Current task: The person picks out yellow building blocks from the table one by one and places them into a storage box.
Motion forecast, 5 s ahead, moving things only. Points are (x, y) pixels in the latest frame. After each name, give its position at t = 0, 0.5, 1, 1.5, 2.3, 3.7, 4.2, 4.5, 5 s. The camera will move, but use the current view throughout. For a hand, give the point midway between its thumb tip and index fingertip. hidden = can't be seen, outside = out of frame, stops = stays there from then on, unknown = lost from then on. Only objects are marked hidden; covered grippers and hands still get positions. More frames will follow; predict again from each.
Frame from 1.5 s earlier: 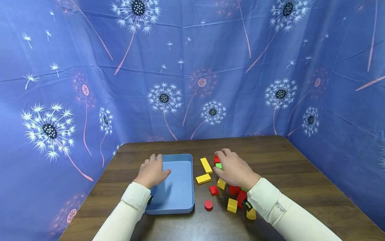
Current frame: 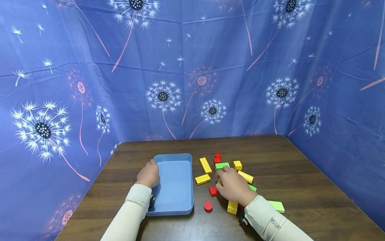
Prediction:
yellow cube block: (220, 181) (220, 183) (219, 183) (219, 183) (219, 182) (211, 175) (204, 174) (201, 173) (193, 175)
right hand: (222, 183) (222, 185) (222, 186) (222, 186) (221, 185) (212, 180) (205, 180) (201, 179) (192, 179)

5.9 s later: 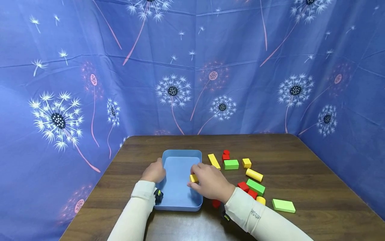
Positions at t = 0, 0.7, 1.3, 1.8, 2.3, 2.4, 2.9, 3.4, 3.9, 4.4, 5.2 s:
yellow cube block: (194, 178) (193, 184) (194, 186) stops
right hand: (193, 183) (193, 189) (195, 191) (194, 192) (195, 190) (195, 189) (197, 178) (206, 172) (209, 175) (211, 177) (212, 177)

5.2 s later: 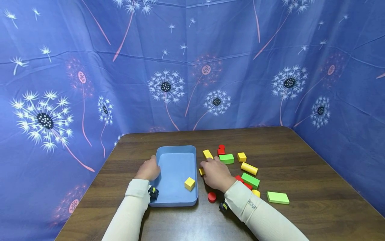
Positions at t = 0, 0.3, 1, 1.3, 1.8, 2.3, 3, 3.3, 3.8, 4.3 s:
short flat yellow block: (202, 171) (201, 171) (199, 166) (199, 164) (195, 161) (190, 163) (183, 172) (181, 176) (181, 181) (181, 183)
right hand: (207, 173) (207, 172) (204, 168) (204, 165) (198, 163) (193, 165) (186, 176) (184, 179) (184, 184) (183, 187)

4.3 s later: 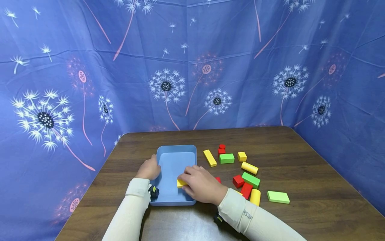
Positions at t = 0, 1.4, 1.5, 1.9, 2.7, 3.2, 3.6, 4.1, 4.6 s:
short flat yellow block: (182, 183) (179, 190) stops
right hand: (184, 186) (182, 191) (182, 192) (183, 193) (184, 195) (184, 194) (194, 186) (207, 178) (208, 176)

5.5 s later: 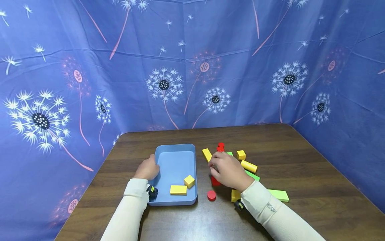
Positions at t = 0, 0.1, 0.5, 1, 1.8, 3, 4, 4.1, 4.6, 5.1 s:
long flat yellow block: (208, 155) (208, 155) (208, 155) (206, 155) (204, 152) (206, 151) (209, 153) (209, 153) (204, 150) (200, 149)
yellow cube block: (235, 195) (235, 195) (233, 192) (227, 188) (222, 183) hidden (225, 180) stops
right hand: (214, 169) (216, 169) (216, 161) (211, 161) (211, 163) (215, 162) (216, 163) (217, 162) (212, 154) (206, 156)

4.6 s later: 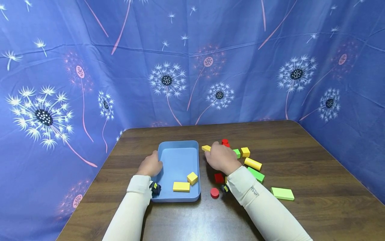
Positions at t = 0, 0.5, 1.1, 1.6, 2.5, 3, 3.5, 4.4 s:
long flat yellow block: (207, 149) (202, 147) (190, 159) (185, 156) (178, 166) (179, 171) stops
right hand: (215, 151) (209, 154) (197, 166) (192, 164) (187, 172) (187, 177) stops

